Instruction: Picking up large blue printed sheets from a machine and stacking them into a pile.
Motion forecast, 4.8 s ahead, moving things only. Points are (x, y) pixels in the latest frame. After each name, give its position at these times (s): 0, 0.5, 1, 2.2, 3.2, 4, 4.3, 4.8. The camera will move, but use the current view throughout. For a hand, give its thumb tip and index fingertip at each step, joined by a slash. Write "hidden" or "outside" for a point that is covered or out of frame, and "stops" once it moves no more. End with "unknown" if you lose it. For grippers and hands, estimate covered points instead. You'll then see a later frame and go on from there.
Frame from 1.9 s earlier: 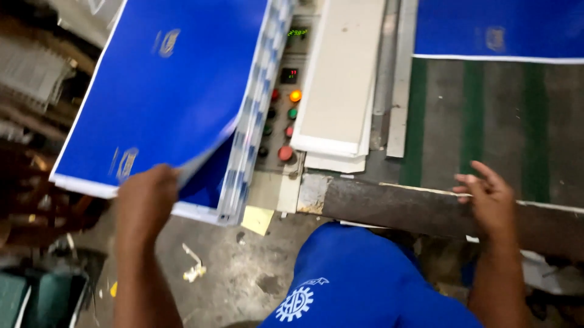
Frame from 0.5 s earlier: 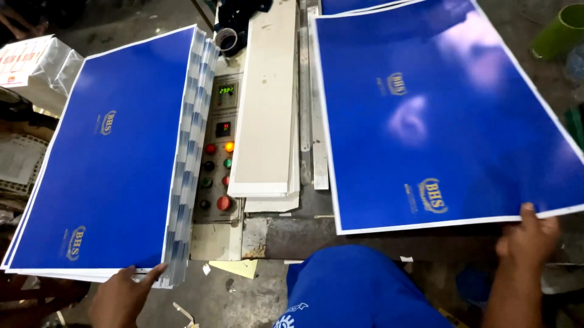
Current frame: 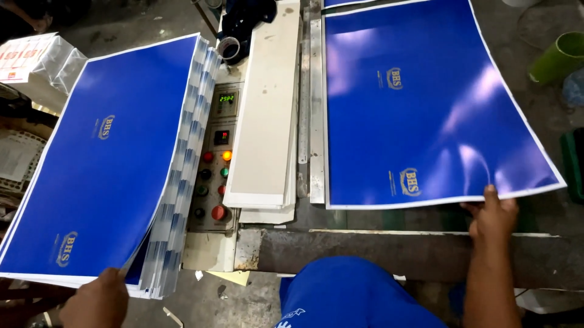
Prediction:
blue printed sheet: (424, 109) (402, 67) (402, 67) (402, 67) (402, 67) hidden hidden hidden
blue printed sheet: (102, 202) (144, 197) (194, 191) (425, 152) (407, 107) (367, 62) stops
right hand: (491, 188)/(494, 181) (470, 164)/(473, 158) (326, 230)/(319, 207) (538, 236)/(543, 228) (493, 178)/(494, 171) (476, 186)/(478, 177) (452, 184)/(452, 175) (431, 189)/(428, 178)

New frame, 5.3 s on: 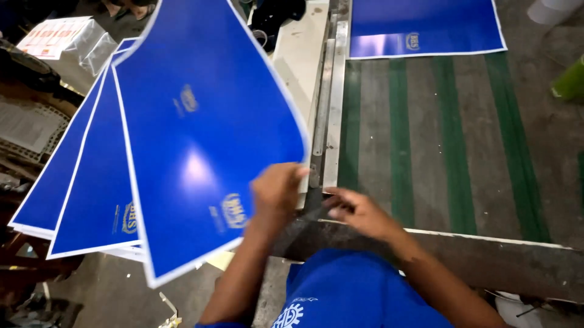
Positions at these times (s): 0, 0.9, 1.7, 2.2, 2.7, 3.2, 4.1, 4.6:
blue printed sheet: (205, 137) (433, 112) (428, 66) (403, 24) (403, 24) (403, 24) (403, 24) hidden
blue printed sheet: (99, 182) (160, 145) (149, 144) (144, 133) (211, 146) (314, 133) (434, 104) (403, 61)
blue printed sheet: hidden hidden hidden (199, 180) (199, 180) (199, 180) (176, 152) (147, 147)
left hand: (305, 174)/(297, 174) (259, 234)/(238, 190) (186, 206)/(161, 220) (117, 177)/(125, 196) (334, 182)/(334, 176) (319, 217)/(316, 198) (243, 229)/(241, 225) (180, 199)/(180, 205)
right hand: (338, 207)/(333, 188) (495, 215)/(501, 205) (483, 141)/(484, 137) (453, 163)/(458, 153) (333, 210)/(327, 190) (427, 196)/(426, 192) (523, 211)/(529, 203) (488, 180)/(499, 174)

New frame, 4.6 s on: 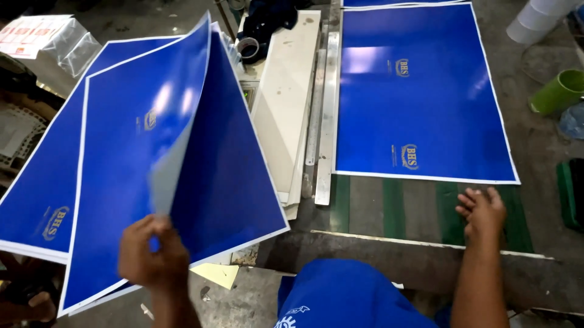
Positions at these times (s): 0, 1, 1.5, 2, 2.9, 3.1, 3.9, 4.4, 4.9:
blue printed sheet: (137, 159) (343, 141) hidden hidden (419, 112) (400, 25) stops
blue printed sheet: (224, 173) (171, 165) (189, 157) (156, 154) (174, 131) (203, 142) (351, 138) (382, 138) (421, 139)
blue printed sheet: (47, 178) (47, 178) (47, 178) (47, 178) (47, 178) (47, 178) (47, 178) (95, 166) (93, 166)
left hand: (171, 213)/(170, 219) (286, 243)/(276, 212) (251, 216)/(248, 215) (195, 195)/(193, 194) (219, 187)/(219, 182) (288, 197)/(287, 189) (178, 199)/(159, 195) (145, 230)/(136, 235) (162, 203)/(155, 219)
right hand: (477, 192)/(487, 187) (437, 210)/(441, 209) unknown

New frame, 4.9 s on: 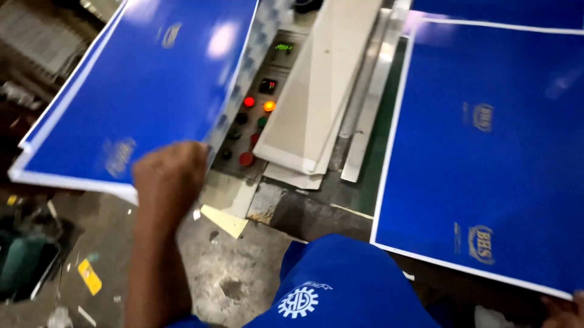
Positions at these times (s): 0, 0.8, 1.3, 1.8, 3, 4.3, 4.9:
blue printed sheet: (488, 150) (561, 149) (560, 83) (560, 83) (560, 83) (560, 83) hidden
blue printed sheet: (151, 91) (245, 92) (243, 103) (296, 129) (469, 149) (496, 115) (531, 21)
blue printed sheet: hidden (135, 69) (135, 69) (135, 69) (147, 79) (254, 98) (286, 126)
left hand: (203, 147)/(192, 161) (294, 168)/(291, 165) (308, 177)/(311, 165) (400, 194)/(400, 177) (142, 153)/(138, 160) (318, 172)/(316, 165) (398, 198)/(395, 185)
right hand: (573, 290)/(575, 283) (522, 276)/(534, 270) (518, 225)/(516, 218) (372, 227)/(373, 214) (551, 277)/(557, 268) (528, 228)/(523, 224) (377, 230)/(376, 222)

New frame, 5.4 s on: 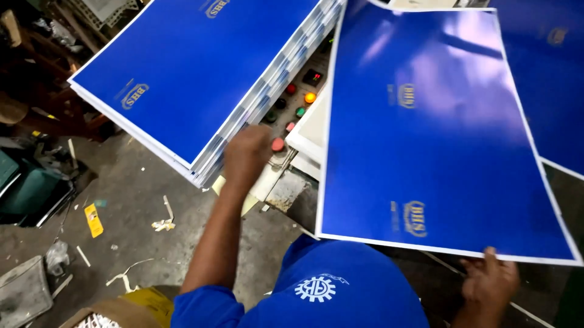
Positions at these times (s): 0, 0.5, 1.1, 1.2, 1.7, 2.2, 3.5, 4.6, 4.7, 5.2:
blue printed sheet: (433, 137) (487, 158) (549, 189) (564, 194) outside outside outside outside outside hidden
blue printed sheet: (192, 59) (205, 47) (294, 52) (332, 69) (369, 89) (318, 101) (521, 167) outside outside (582, 127)
blue printed sheet: hidden hidden (179, 41) (179, 41) (179, 41) (179, 41) (220, 28) (322, 86) (323, 92) (319, 96)
left hand: (266, 139)/(268, 140) (208, 138)/(200, 137) (288, 130)/(281, 135) (322, 140)/(316, 140) (365, 169)/(366, 164) (391, 179)/(394, 170) (199, 123)/(194, 122) (314, 143)/(306, 144) (325, 149)/(317, 149) (346, 157)/(348, 153)
right hand: (486, 248)/(489, 243) (545, 294)/(555, 279) outside outside (537, 288)/(543, 284) (472, 245)/(474, 234) (552, 312)/(556, 307) (539, 320)/(542, 320) (537, 309)/(540, 307) (530, 268)/(533, 262)

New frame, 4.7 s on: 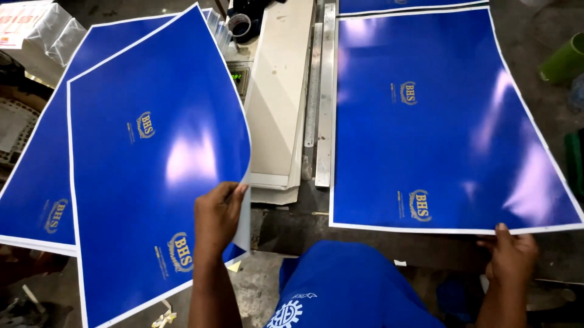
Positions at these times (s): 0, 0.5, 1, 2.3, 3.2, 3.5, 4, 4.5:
blue printed sheet: (433, 123) (402, 86) (402, 86) (402, 86) (402, 86) hidden hidden hidden
blue printed sheet: (155, 169) (142, 178) (230, 153) (416, 135) (419, 127) (409, 103) (335, 96) (335, 96)
blue printed sheet: (41, 164) (41, 164) (41, 164) (50, 169) (168, 160) (171, 164) (217, 152) (297, 130)
left hand: (244, 185)/(240, 187) (265, 184)/(268, 178) (378, 184)/(373, 171) (94, 197)/(96, 212) (263, 178)/(262, 175) (272, 183)/(274, 175) (339, 175)/(337, 164) (337, 195)/(333, 177)
right hand: (501, 224)/(503, 221) (478, 192)/(480, 185) (372, 217)/(370, 201) (538, 235)/(531, 231) (502, 227)/(506, 221) (490, 182)/(489, 180) (384, 212)/(384, 191) (394, 200)/(396, 200)

